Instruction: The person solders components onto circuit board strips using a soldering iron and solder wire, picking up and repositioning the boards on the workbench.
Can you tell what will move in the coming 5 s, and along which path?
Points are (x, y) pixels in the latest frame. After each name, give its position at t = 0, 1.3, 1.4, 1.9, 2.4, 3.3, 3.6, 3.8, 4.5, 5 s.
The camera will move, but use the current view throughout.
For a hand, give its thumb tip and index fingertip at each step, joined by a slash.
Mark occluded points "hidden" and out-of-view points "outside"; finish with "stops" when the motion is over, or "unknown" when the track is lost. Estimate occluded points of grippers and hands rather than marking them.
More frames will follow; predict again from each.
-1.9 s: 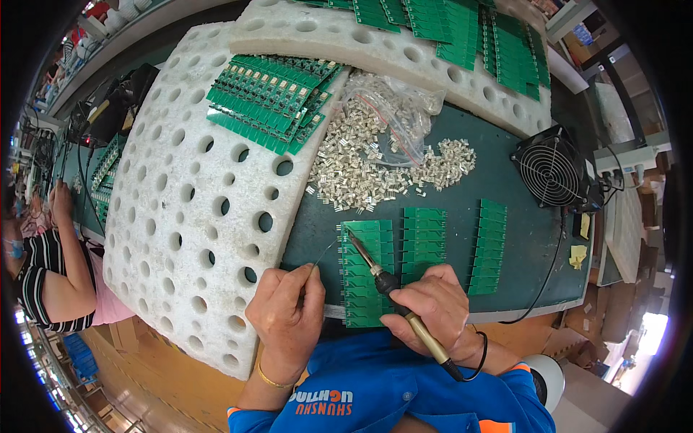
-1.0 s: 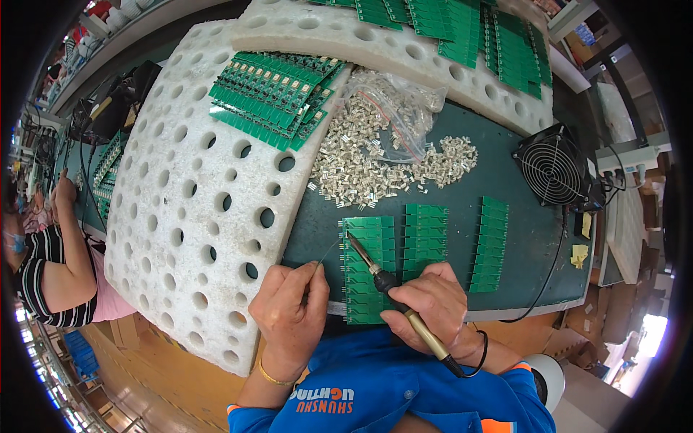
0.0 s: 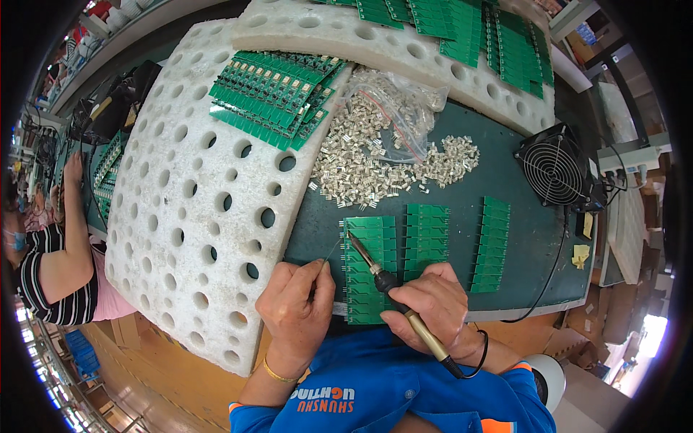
soldering iron: hidden (394, 304) (394, 304) (398, 308) (397, 309) (397, 306) (396, 309) (395, 312) (394, 316) (401, 317)
thin solder wire: (332, 249) (334, 251) (334, 251) (333, 257) (335, 257) (337, 256) (336, 258) (337, 260) (337, 262) (332, 268)
left hand: (322, 267)/(321, 261) (323, 269)/(322, 264) (323, 270)/(323, 264) (322, 274)/(322, 268) (325, 274)/(324, 269) (328, 271)/(327, 266) (328, 272)/(327, 268) (327, 274)/(327, 269) (328, 274)/(328, 271) (325, 279)/(323, 279)

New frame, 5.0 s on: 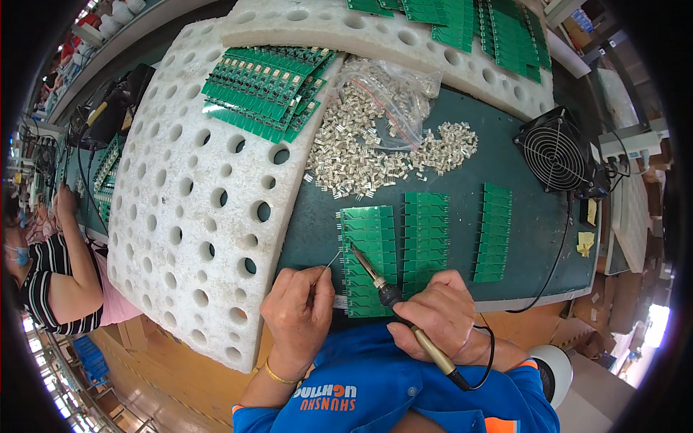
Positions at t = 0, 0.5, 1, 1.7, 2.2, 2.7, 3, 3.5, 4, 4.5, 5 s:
thin solder wire: (331, 261) (331, 263) (334, 261) (340, 257) (340, 260) (342, 261) (341, 262) (341, 261) (335, 266) (327, 268) (322, 278)
left hand: (324, 272)/(322, 272) (324, 273)/(320, 278) (329, 271)/(324, 278) (336, 268)/(333, 275) (335, 270)/(332, 276) (337, 271)/(332, 279) (335, 271)/(330, 279) (337, 271)/(333, 279) (332, 275)/(325, 284) (326, 276)/(316, 282) (323, 280)/(313, 288)

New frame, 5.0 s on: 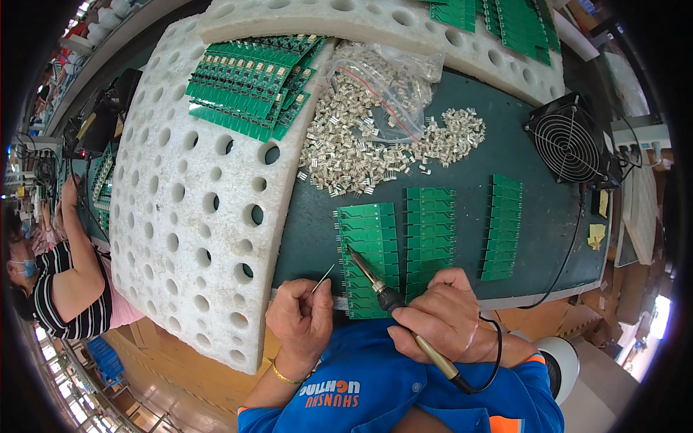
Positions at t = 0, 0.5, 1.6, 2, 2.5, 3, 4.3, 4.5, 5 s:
soldering iron: (402, 312) (402, 313) (414, 320) (406, 318) stops
thin solder wire: (323, 278) (324, 278) (336, 272) (338, 272) (339, 272) (341, 272) stops
left hand: (324, 280)/(313, 290) (327, 280)/(315, 290) (327, 285)/(318, 294) (331, 281)/(323, 292) (334, 281)/(326, 292) (336, 281)/(328, 293) (341, 277)/(332, 287) stops
right hand: (388, 326)/(396, 311) (390, 327)/(397, 313) (400, 330)/(407, 320) (394, 325)/(402, 318) stops

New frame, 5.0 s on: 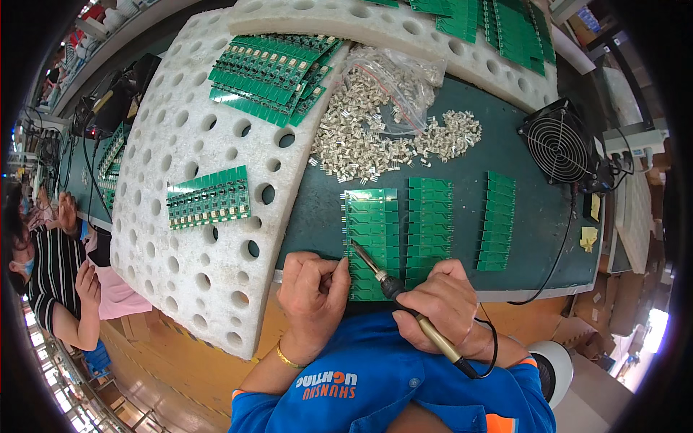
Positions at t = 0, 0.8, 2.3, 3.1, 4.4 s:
thin solder wire: (346, 253) (347, 254) (332, 265) (341, 267) (346, 267)
left hand: (343, 260)/(334, 268) (341, 263)/(334, 272) (331, 275)/(318, 281) (338, 275)/(330, 280) (344, 276)/(339, 281)

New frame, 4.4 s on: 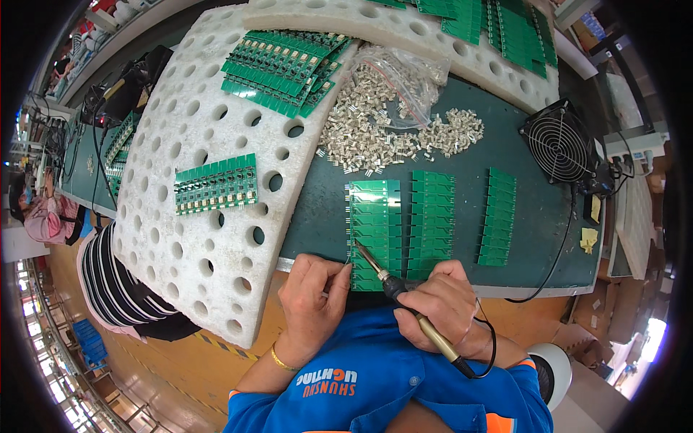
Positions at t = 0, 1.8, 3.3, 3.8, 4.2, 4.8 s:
right hand: (393, 310)/(402, 297) (387, 324)/(398, 307) (385, 323)/(393, 310) (394, 323)/(401, 311) (392, 318)/(399, 303) (398, 310)/(403, 296)

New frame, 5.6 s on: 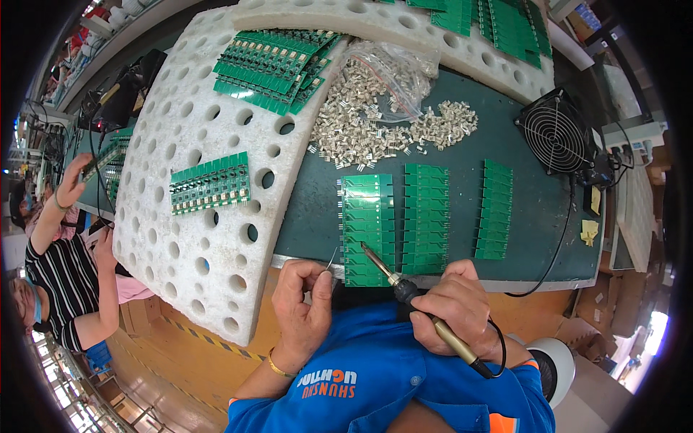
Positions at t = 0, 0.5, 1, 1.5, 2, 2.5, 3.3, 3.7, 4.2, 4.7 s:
soldering iron: (418, 303) (406, 304) (405, 302) (404, 302) (404, 303) (401, 306) (397, 312) stops
thin solder wire: (330, 259) (340, 260) (342, 260) (341, 259) (342, 259) (342, 259) (343, 260) (344, 259) (342, 260) hidden
left hand: (330, 272)/(319, 275) (336, 268)/(327, 271) (340, 269)/(331, 273) (339, 270)/(331, 274) (341, 268)/(331, 273) (341, 267)/(331, 272) (340, 266)/(332, 272) (341, 269)/(333, 272) (339, 268)/(331, 272) (336, 276)/(326, 278)
right hand: (408, 311)/(416, 301) (395, 309)/(403, 302) (393, 308)/(402, 300) (393, 307)/(400, 300) (394, 307)/(401, 300) (385, 322)/(397, 305) (376, 340)/(390, 315) (373, 340)/(388, 318) (378, 337)/(392, 318) (375, 334)/(389, 315)

